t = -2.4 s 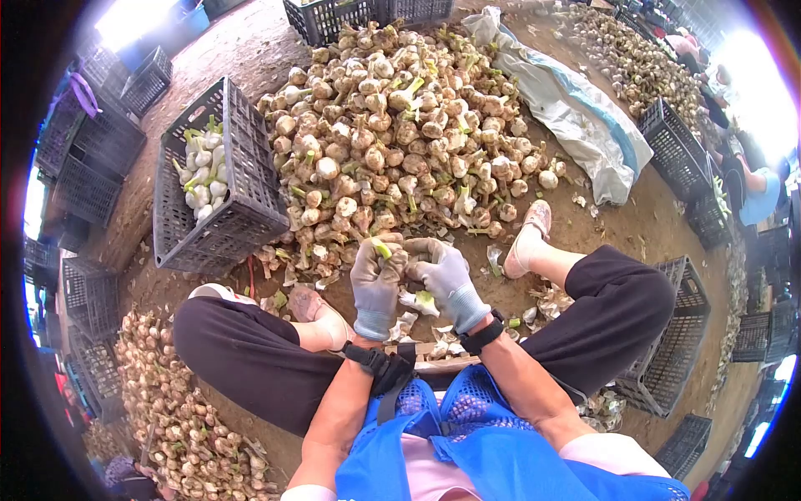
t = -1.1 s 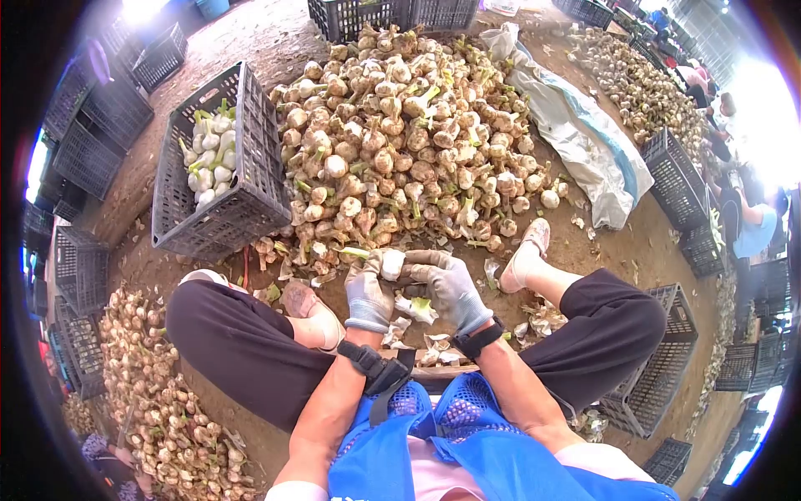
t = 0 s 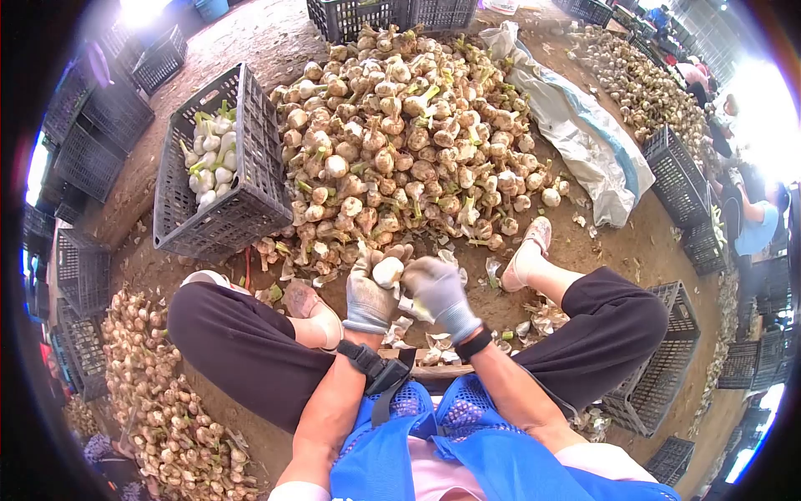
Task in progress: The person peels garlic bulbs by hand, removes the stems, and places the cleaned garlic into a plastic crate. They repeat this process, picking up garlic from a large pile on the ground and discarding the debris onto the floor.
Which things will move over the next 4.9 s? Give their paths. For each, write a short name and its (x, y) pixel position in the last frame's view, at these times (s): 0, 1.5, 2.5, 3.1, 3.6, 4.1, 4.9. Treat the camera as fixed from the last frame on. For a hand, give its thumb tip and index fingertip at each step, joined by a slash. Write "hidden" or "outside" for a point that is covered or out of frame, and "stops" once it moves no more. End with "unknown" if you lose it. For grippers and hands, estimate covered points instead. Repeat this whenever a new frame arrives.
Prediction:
small garlic bulb with green stem: (387, 271) outside hidden hidden hidden hidden hidden
small garlic bulb with green stem: hidden hidden (392, 247) (406, 255) (391, 268) (402, 271) (400, 272)
left hand: (362, 251)/(378, 257) (357, 263)/(361, 262) (387, 250)/(390, 235) (403, 256)/(403, 245) (372, 252)/(391, 268) (384, 250)/(402, 254) (383, 256)/(402, 261)
right hand: (412, 274)/(410, 271) (414, 52)/(407, 46) (429, 238)/(422, 235) (429, 251)/(422, 246) (416, 264)/(409, 257) (424, 280)/(416, 272) (424, 266)/(427, 264)

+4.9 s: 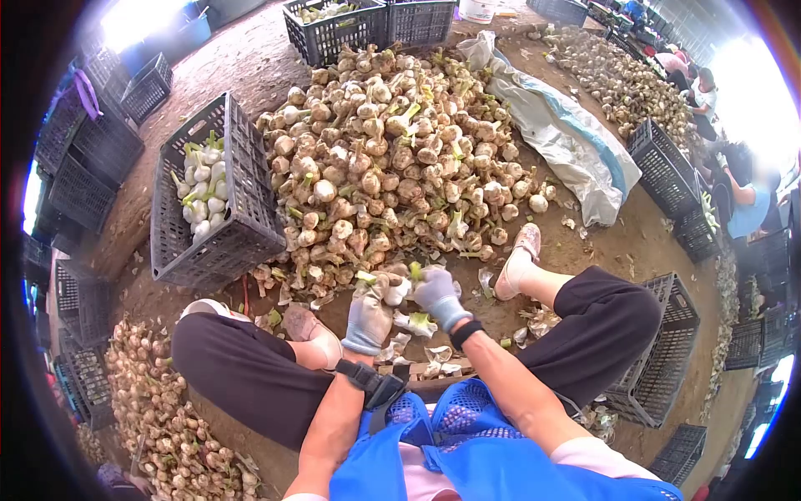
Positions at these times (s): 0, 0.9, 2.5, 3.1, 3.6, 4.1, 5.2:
small garlic bulb with green stem: (393, 291) (364, 282) (347, 4) hidden hidden hidden hidden
left hand: (375, 277)/(393, 281) (344, 270)/(357, 266) (349, 282)/(359, 286) (355, 279)/(366, 288) (352, 286)/(366, 294) (357, 285)/(372, 292) (388, 273)/(389, 258)
right hand: (416, 283)/(419, 280) (433, 257)/(423, 256) (374, 34)/(366, 29) (381, 221)/(398, 209) (394, 229)/(387, 220) (393, 233)/(386, 219) (403, 263)/(398, 265)

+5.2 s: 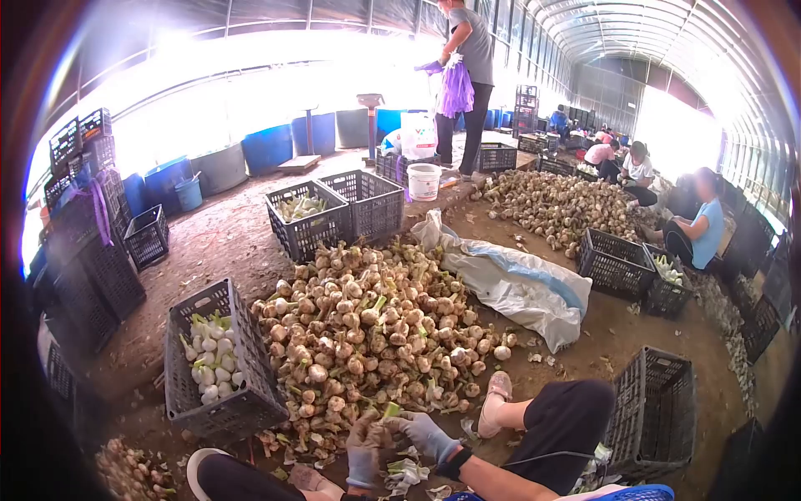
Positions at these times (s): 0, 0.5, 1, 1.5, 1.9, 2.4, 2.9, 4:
white garlic bulb with green stem: (380, 430) (377, 436) (375, 445) (367, 435) (369, 445) (364, 437) (368, 437) (347, 444)
left hand: (377, 428)/(376, 417) (375, 428)/(374, 419) (357, 427)/(382, 428) (353, 428)/(367, 426) (359, 434)/(365, 434) (352, 428)/(361, 423) (370, 429)/(366, 427) (325, 429)/(344, 430)
right hand: (387, 420)/(384, 423) (395, 430)/(388, 431) (393, 435)/(387, 432) (397, 440)/(388, 438) (393, 438)/(383, 437) (378, 423)/(377, 419) (383, 433)/(379, 425) (384, 470)/(382, 466)

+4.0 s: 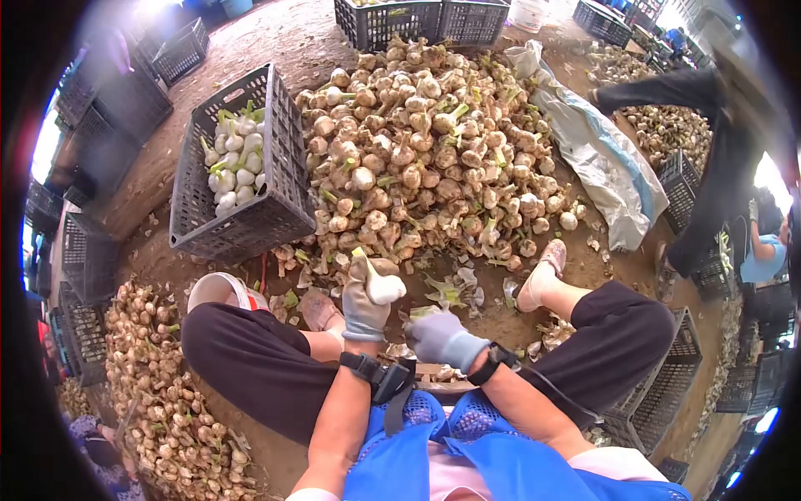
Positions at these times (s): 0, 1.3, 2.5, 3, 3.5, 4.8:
white garlic bulb with green stem: (384, 288) (382, 286) (384, 291) (390, 291) (342, 188) hidden
left hand: (361, 262)/(385, 267) (355, 260)/(377, 269) (367, 262)/(383, 277) (366, 266)/(376, 280) (370, 277)/(373, 278) (422, 268)/(419, 250)
right hand: (417, 327)/(415, 320) (424, 299)/(421, 277) (400, 258)/(400, 264) (411, 279)/(411, 260) (356, 204)/(349, 200) (446, 259)/(440, 259)

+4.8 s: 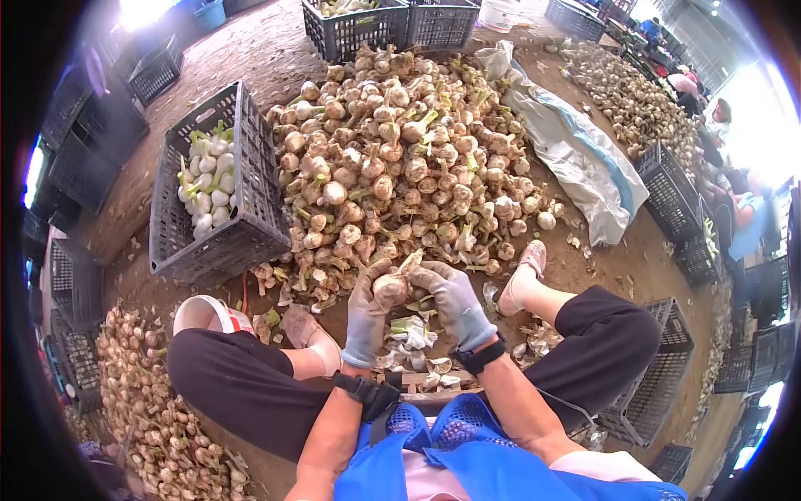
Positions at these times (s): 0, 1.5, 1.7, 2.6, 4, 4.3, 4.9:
large pinkish garlic bulb with stem: (390, 288) (352, 288) (383, 292) (391, 299) (384, 291) (373, 285) (379, 292)
left hand: (393, 283)/(390, 265) (322, 276)/(353, 275) (354, 277)/(382, 276) (378, 283)/(379, 275) (372, 281)/(380, 276) (365, 281)/(363, 275) (355, 281)/(367, 273)
right hand: (417, 273)/(412, 272) (407, 352)/(399, 347) (416, 282)/(407, 284) (407, 298)/(400, 292) (446, 279)/(442, 274) (406, 305)/(407, 265) (417, 302)/(420, 285)

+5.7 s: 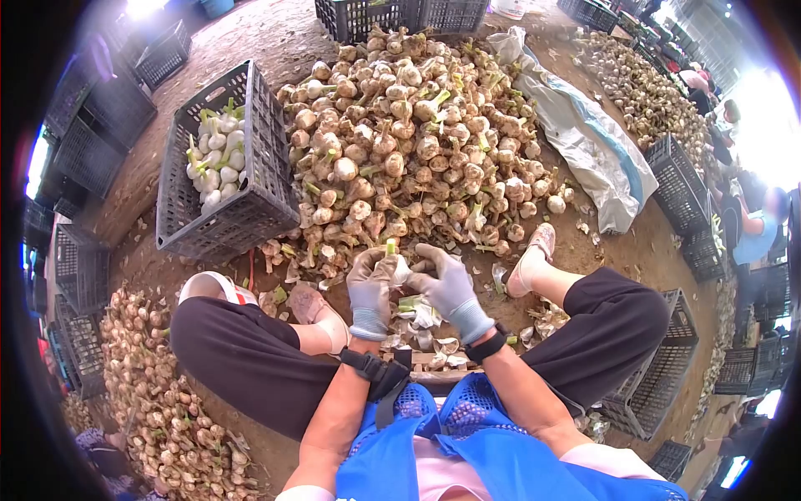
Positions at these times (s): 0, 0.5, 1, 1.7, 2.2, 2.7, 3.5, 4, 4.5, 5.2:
large pinkish garlic bulb with stem: (396, 271) (404, 278) (400, 268) (397, 271) (394, 278) (391, 276) (404, 285) (400, 283) (376, 279) (378, 287)
left hand: (387, 258)/(388, 252) (394, 261)/(403, 259) (389, 252)/(394, 253) (376, 260)/(386, 249) (375, 249)/(382, 259) (375, 252)/(377, 260) (394, 257)/(394, 272) (409, 262)/(397, 265) (333, 251)/(356, 266) (343, 259)/(359, 271)
right hand: (411, 276)/(418, 250) (424, 274)/(415, 268) (405, 293)/(414, 288) (408, 286)/(411, 272) (407, 286)/(411, 270) (415, 271)/(408, 266) (420, 291)/(415, 273) (416, 291)/(416, 291) (433, 305)/(438, 280) (405, 299)/(402, 261)

